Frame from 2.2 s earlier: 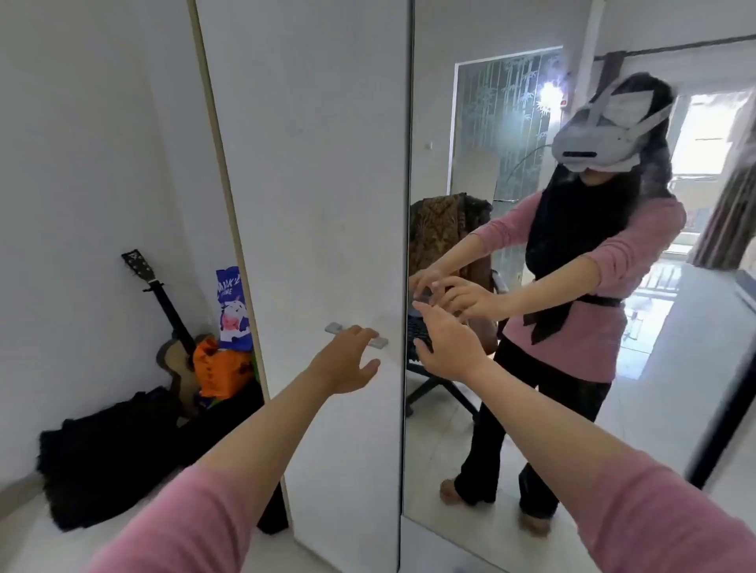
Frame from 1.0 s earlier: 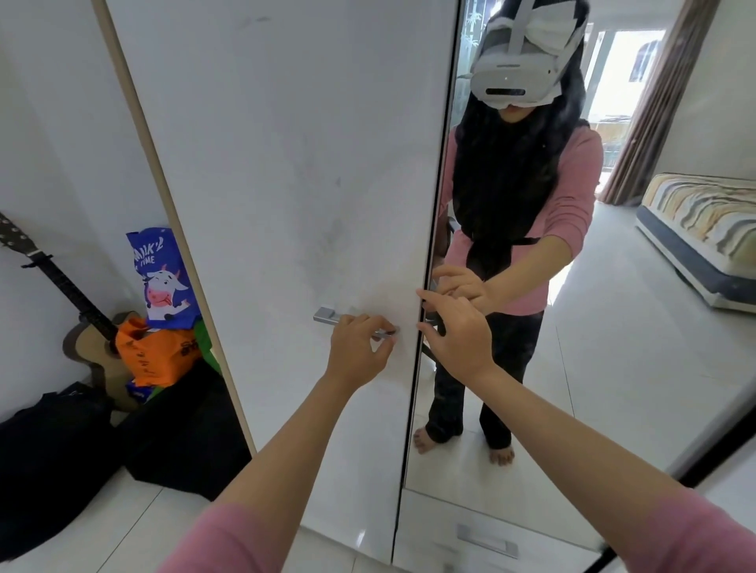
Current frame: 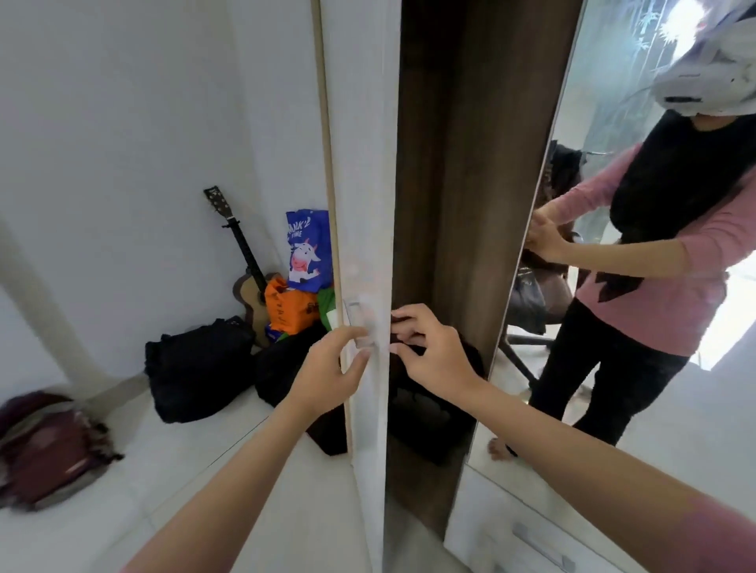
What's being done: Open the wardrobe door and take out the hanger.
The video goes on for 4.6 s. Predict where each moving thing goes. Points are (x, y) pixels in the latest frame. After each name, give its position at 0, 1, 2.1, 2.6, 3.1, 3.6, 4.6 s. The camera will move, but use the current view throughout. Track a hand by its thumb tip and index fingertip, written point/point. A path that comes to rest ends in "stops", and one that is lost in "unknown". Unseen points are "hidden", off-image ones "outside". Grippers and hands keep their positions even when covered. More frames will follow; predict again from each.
white wardrobe door: (364, 260) (249, 135) outside stops
blue plastic hanger: hidden (399, 31) (399, 31) (399, 31) (407, 37) (413, 21) (253, 105)
left hand: (370, 348)/(369, 329) (158, 201)/(112, 117) (249, 146)/(233, 96) (371, 69)/(370, 30) (364, 58)/(372, 40) (368, 47)/(374, 26) (180, 190)/(164, 105)
right hand: (390, 345)/(390, 315) (144, 180)/(137, 98) (257, 112)/(260, 74) (388, 61)/(404, 23) (392, 70)/(399, 16) (397, 57)/(406, 2) (208, 186)/(192, 91)

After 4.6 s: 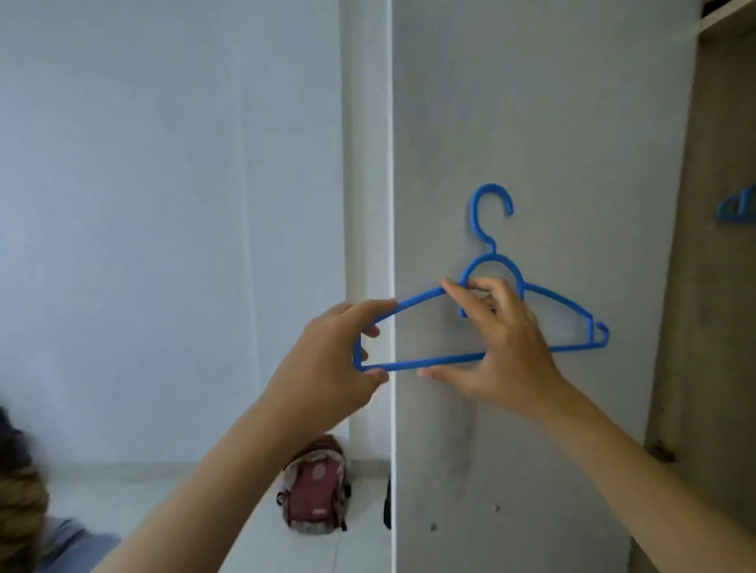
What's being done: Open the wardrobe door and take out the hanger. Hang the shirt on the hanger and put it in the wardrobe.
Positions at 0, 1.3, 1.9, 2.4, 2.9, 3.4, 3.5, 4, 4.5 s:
blue plastic hanger: (490, 301) (45, 358) outside outside outside outside outside outside outside
left hand: (389, 372)/(402, 297) outside outside outside outside outside outside outside outside
right hand: (421, 371)/(444, 279) (11, 424)/(18, 359) outside outside/(3, 348) outside outside/(10, 360) (8, 390)/(18, 359) (16, 402)/(24, 363) (2, 392)/(17, 360)

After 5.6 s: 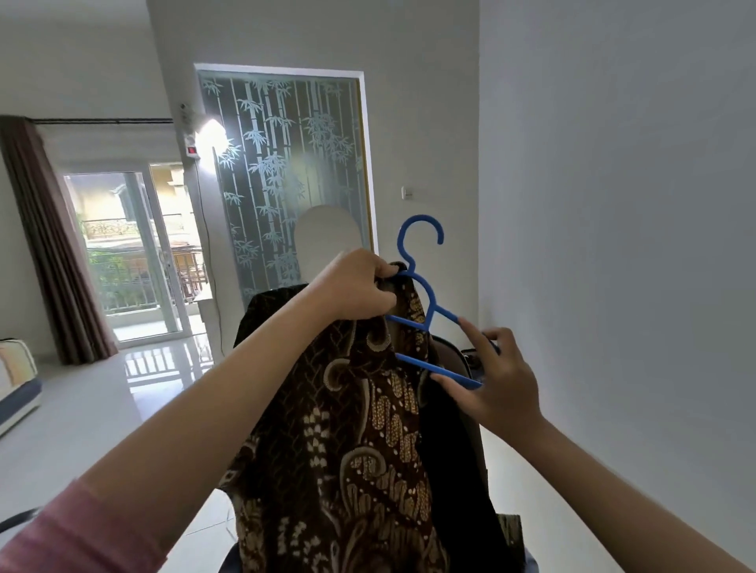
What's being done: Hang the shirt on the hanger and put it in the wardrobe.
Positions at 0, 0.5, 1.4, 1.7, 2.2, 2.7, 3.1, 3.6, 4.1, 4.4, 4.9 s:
blue plastic hanger: (409, 313) (412, 314) (403, 294) (368, 309) (372, 318) (408, 307) (451, 315) (452, 329) (426, 333) (432, 347) (499, 381)
brown batik shirt: (360, 431) (351, 460) (333, 476) (320, 473) (370, 479) (399, 481) (411, 473) (406, 480) (384, 490) (368, 504) outside
left hand: (391, 295)/(407, 272) (374, 297)/(403, 268) (354, 278)/(378, 259) (320, 290)/(343, 275) (322, 295)/(353, 284) (359, 309)/(385, 282) (398, 297)/(429, 281) (379, 324)/(405, 309) (357, 326)/(379, 311) (356, 342)/(370, 334) (295, 394)/(313, 397)
right hand: (434, 373)/(460, 320) (448, 379)/(473, 313) (430, 418)/(425, 396) (482, 385)/(481, 359) (544, 368)/(536, 340) (510, 380)/(500, 347) (500, 310)/(505, 302) (470, 301)/(469, 295) (402, 344)/(404, 288) (416, 359)/(411, 304) (455, 405)/(435, 319)

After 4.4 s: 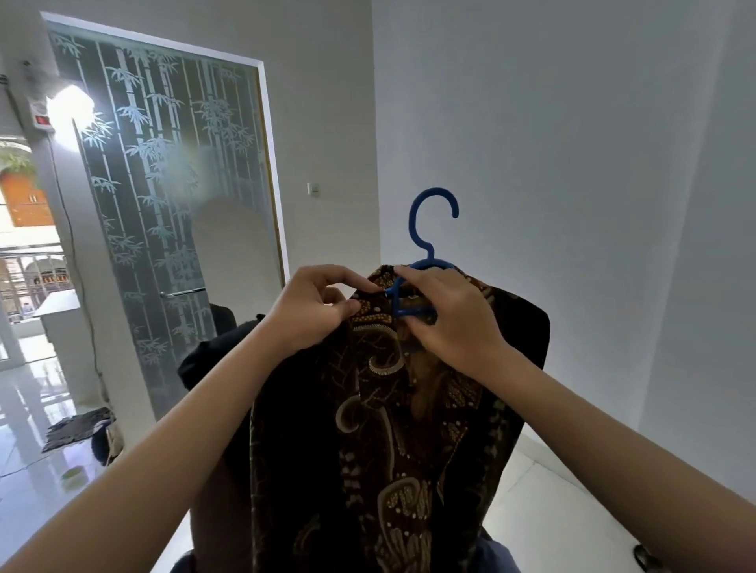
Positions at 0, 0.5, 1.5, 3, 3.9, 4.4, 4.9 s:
blue plastic hanger: (423, 298) (500, 304) hidden hidden hidden hidden hidden
brown batik shirt: (390, 425) (417, 460) hidden hidden hidden hidden hidden
left hand: (359, 301)/(376, 290) (340, 334)/(373, 326) unknown
right hand: (405, 312)/(399, 267) (465, 325)/(452, 262) unknown

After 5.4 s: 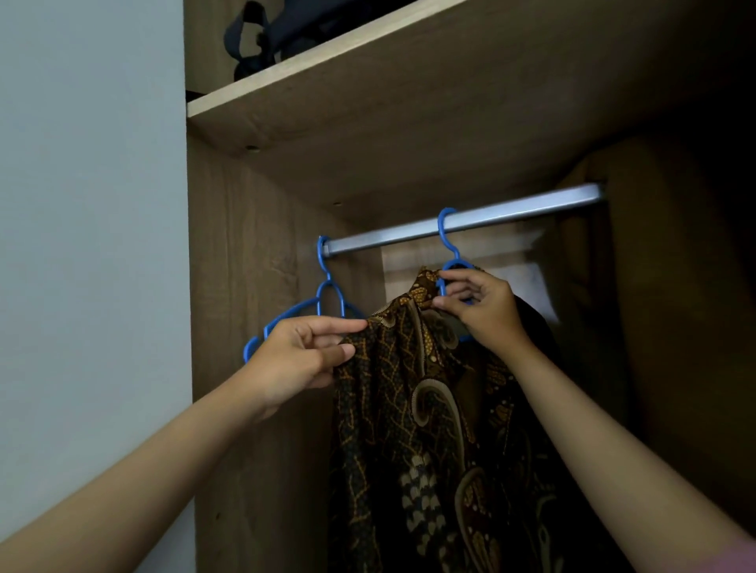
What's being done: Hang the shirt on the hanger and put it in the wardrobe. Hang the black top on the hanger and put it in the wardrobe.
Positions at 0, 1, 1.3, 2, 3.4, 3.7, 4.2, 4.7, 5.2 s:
blue plastic hanger: (330, 305) (319, 310) (313, 305) (339, 293) hidden hidden hidden hidden hidden
left hand: (355, 348)/(370, 325) (284, 373)/(247, 325) (269, 353)/(239, 316) (268, 319)/(268, 310) unknown
right hand: (434, 303)/(439, 271) (321, 325)/(311, 289) (308, 317)/(306, 296) (328, 290)/(328, 280) unknown

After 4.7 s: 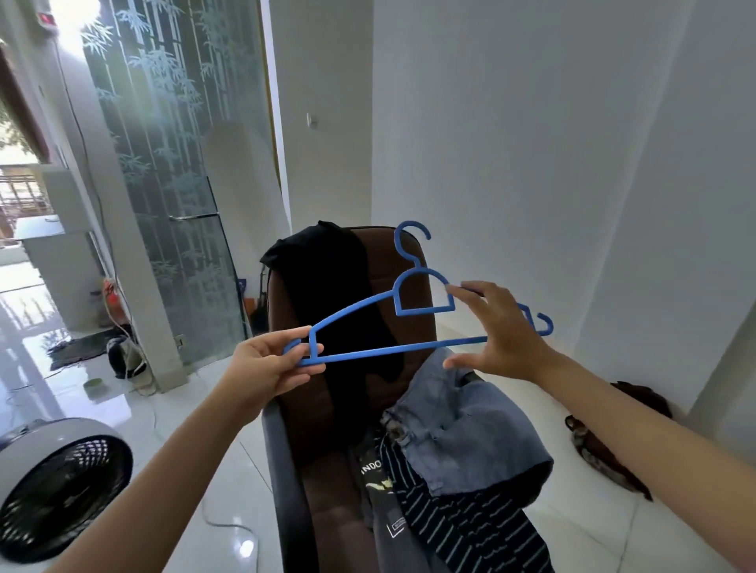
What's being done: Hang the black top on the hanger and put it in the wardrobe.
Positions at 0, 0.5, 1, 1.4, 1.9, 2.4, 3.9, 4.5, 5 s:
blue plastic hanger: (423, 302) (383, 252) (394, 237) (390, 231) (388, 240) (386, 244) (376, 260) (391, 258) (416, 238)
black top: (339, 313) (339, 313) (339, 313) (346, 297) (342, 305) (340, 303) (339, 318) (342, 339) (352, 328)
left hand: (304, 351)/(315, 333) (300, 282)/(308, 271) (311, 261)/(290, 256) (323, 283)/(314, 270) (328, 322)/(330, 307) (290, 273)/(282, 268) (279, 269)/(285, 285) (297, 265)/(296, 255) (323, 249)/(336, 243)
right hand: (441, 360)/(448, 288) (419, 281)/(421, 247) (421, 259)/(427, 239) (413, 256)/(421, 240) (408, 269)/(419, 250) (409, 269)/(416, 253) (401, 284)/(407, 263) (421, 284)/(425, 260) (446, 272)/(455, 242)

